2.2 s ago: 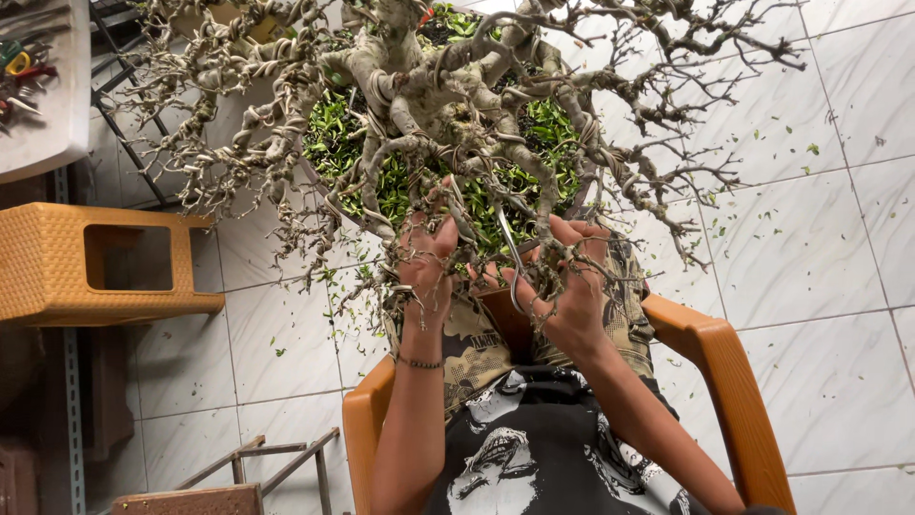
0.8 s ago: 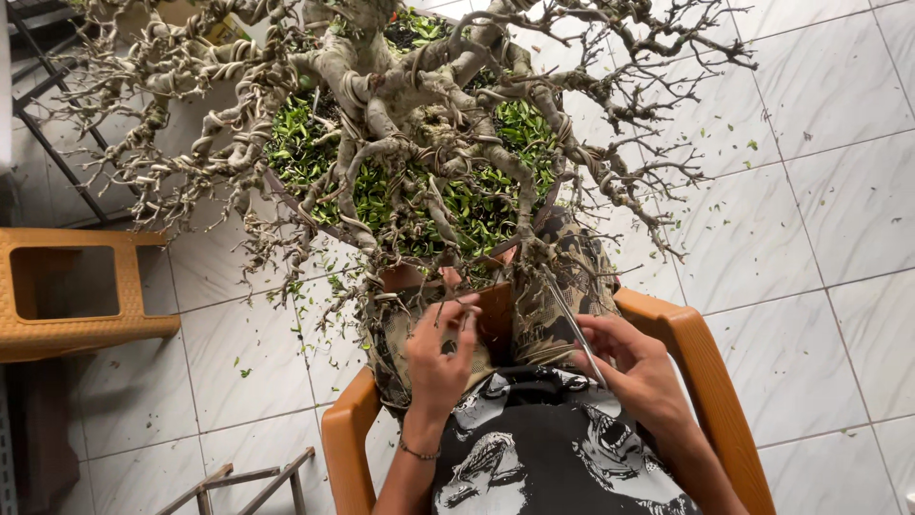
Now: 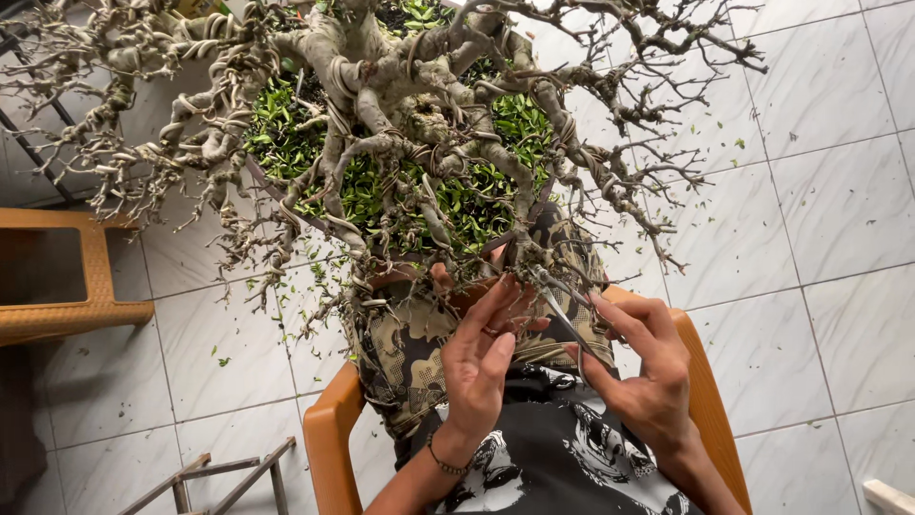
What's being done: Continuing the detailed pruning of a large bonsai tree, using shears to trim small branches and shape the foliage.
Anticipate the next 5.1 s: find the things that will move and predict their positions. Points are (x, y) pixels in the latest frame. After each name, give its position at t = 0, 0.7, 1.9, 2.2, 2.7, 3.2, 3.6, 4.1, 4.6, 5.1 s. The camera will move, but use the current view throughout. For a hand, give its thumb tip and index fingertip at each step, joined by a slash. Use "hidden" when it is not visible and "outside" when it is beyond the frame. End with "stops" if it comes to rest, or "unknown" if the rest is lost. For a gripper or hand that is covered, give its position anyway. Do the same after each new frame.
long steel bonsai shears: (575, 329) (614, 359) (690, 137) (657, 174) (592, 221) (604, 205) (595, 194) (638, 239) (641, 251) (602, 269)
large wired bonsai tree in pot: (396, 122) (396, 122) (396, 110) (391, 122) (395, 123) (415, 120) (404, 135) (395, 144) stops
left hand: (508, 340)/(505, 285) (502, 350)/(504, 322) (513, 318)/(539, 292) (467, 340)/(488, 324) (390, 357)/(409, 346) (394, 346)/(419, 342) (382, 347)/(406, 347) (396, 363)/(424, 346) (494, 366)/(487, 365) (446, 361)/(456, 346)
right hand: (574, 344)/(595, 298) (640, 397)/(627, 343) (717, 107)/(668, 107) (674, 172)/(619, 153) (604, 223)/(555, 199) (628, 199)/(584, 200) (697, 177)/(579, 169) (680, 223)/(602, 255) (644, 224)/(612, 263) (610, 250)/(561, 274)

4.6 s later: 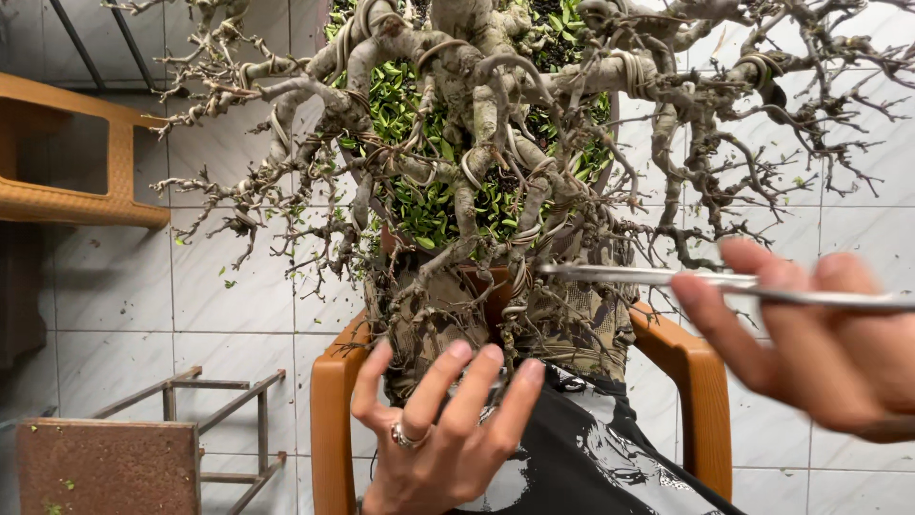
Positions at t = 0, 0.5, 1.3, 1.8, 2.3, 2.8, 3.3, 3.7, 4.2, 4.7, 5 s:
long steel bonsai shears: (722, 285) (680, 297) (682, 281) (660, 282) (684, 275) (704, 239) (674, 283) (674, 275) (662, 288) (697, 313) (699, 309)
left hand: (536, 369)/(535, 370) (497, 359)/(508, 344) (495, 359)/(501, 344) (494, 362)/(503, 341) (489, 358)/(497, 342) (486, 359)/(494, 339) (489, 362)/(497, 343) (488, 364)/(499, 346) (480, 379)/(504, 345) (616, 308)/(725, 291) (597, 288)/(671, 241)
right hand: (730, 256)/(690, 291) (689, 277)/(634, 292) (675, 275)/(649, 284) (687, 259)/(661, 277) (679, 260)/(656, 262) (713, 277)/(684, 242) (686, 263)/(630, 275) (679, 249)/(621, 283) (682, 250)/(608, 309) (710, 286)/(660, 349) (734, 399)/(674, 373)

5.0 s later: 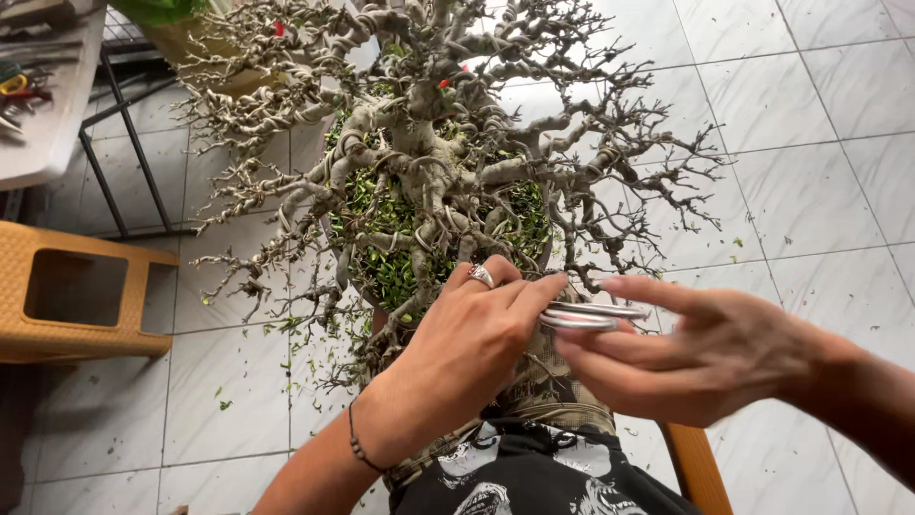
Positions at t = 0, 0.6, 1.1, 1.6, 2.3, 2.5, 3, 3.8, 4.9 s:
long steel bonsai shears: (579, 313) (566, 308) (560, 306) (564, 302) (577, 259) (568, 265) (550, 279) (578, 269) (559, 293)
left hand: (516, 314)/(557, 273) (508, 319)/(564, 277) (533, 318)/(565, 292) (626, 375)/(537, 317) (567, 230)/(578, 283) (512, 269)/(567, 318) (422, 392)/(434, 383) (475, 394)/(467, 368) (468, 391)/(463, 367)
right hand: (609, 369)/(568, 358) (680, 330)/(583, 272) (694, 232)/(598, 283) (688, 220)/(586, 274) (601, 166)/(532, 235) (512, 248)/(492, 228) (605, 269)/(557, 246) (640, 260)/(589, 242) (613, 305)/(570, 275)

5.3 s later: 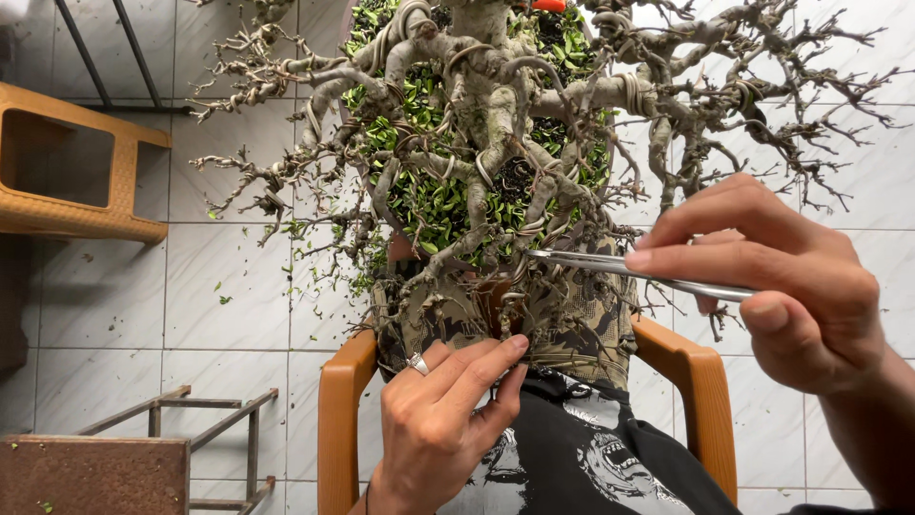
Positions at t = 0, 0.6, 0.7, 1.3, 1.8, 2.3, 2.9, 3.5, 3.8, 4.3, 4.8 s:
long steel bonsai shears: (650, 273) (654, 268) (648, 266) (658, 259) (765, 317) (764, 375) (663, 404) (725, 464) (689, 418) (750, 274) (695, 261)
left hand: (521, 363)/(521, 340) (535, 358)/(533, 344) (535, 357)/(531, 347) (533, 356)/(530, 349) (521, 341)/(546, 293) (491, 258)/(540, 212) (528, 249)/(536, 230) (689, 467)/(683, 440) (644, 425)/(646, 402) (539, 373)/(519, 355) (444, 375)/(448, 358)
right hand: (767, 305)/(645, 267) (778, 312)/(692, 287) (791, 318)/(726, 315) (836, 267)/(762, 293) outside outside (687, 410)/(680, 431) (844, 467)/(749, 419) (746, 462)/(718, 404) (758, 319)/(758, 257) (808, 266)/(703, 236)

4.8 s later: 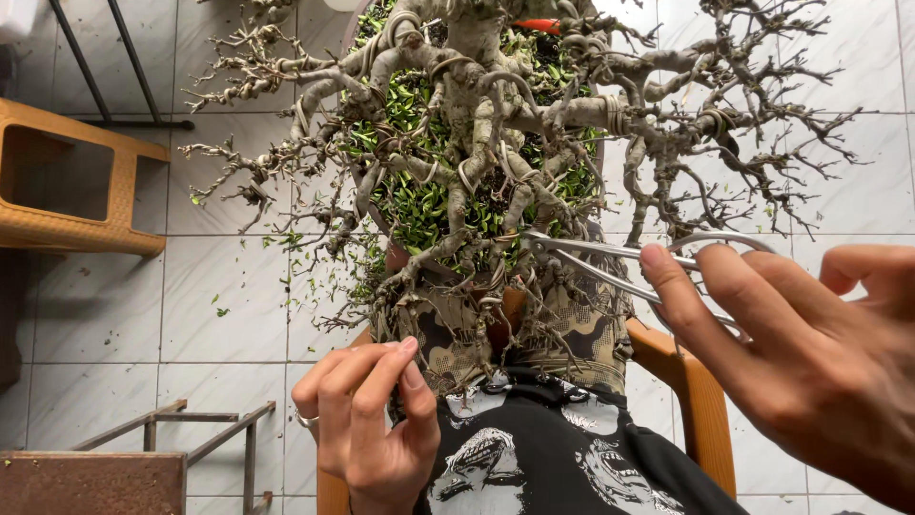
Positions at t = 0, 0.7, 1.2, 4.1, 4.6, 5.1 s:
long steel bonsai shears: (650, 267) (675, 261) (639, 250) (675, 288) (625, 281) (612, 274)
left hand: (404, 363)/(410, 347) (415, 374)/(425, 354) (423, 368)/(430, 351) unknown
right hand: (753, 277)/(658, 244) (795, 271)/(684, 239) (699, 259)/(637, 240) (726, 327)/(683, 248) (657, 292)/(592, 255) (626, 303)/(581, 254)

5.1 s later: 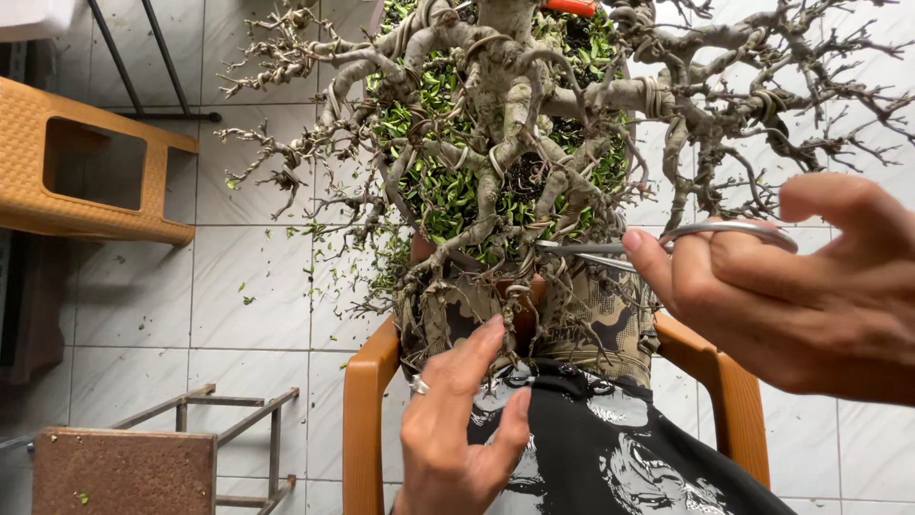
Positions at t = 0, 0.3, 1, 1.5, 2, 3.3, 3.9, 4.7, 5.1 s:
long steel bonsai shears: (661, 248) (657, 234) (693, 263) (670, 267) (673, 260) (657, 316) (668, 326) (622, 340) (643, 345)
left hand: (521, 385)/(494, 334) (510, 379)/(502, 337) (505, 360)/(496, 315) (502, 361)/(498, 322) (499, 362)/(500, 322) (524, 350)/(508, 284) (538, 358)/(522, 286) (537, 358)/(521, 288) (538, 391)/(524, 343)
right hand: (675, 278)/(627, 227) (660, 220)/(637, 218) (755, 315)/(652, 239) (705, 230)/(635, 269) (681, 228)/(658, 267) (684, 327)/(652, 280) (706, 347)/(673, 291) (650, 328)/(638, 307) (639, 347)/(643, 326)

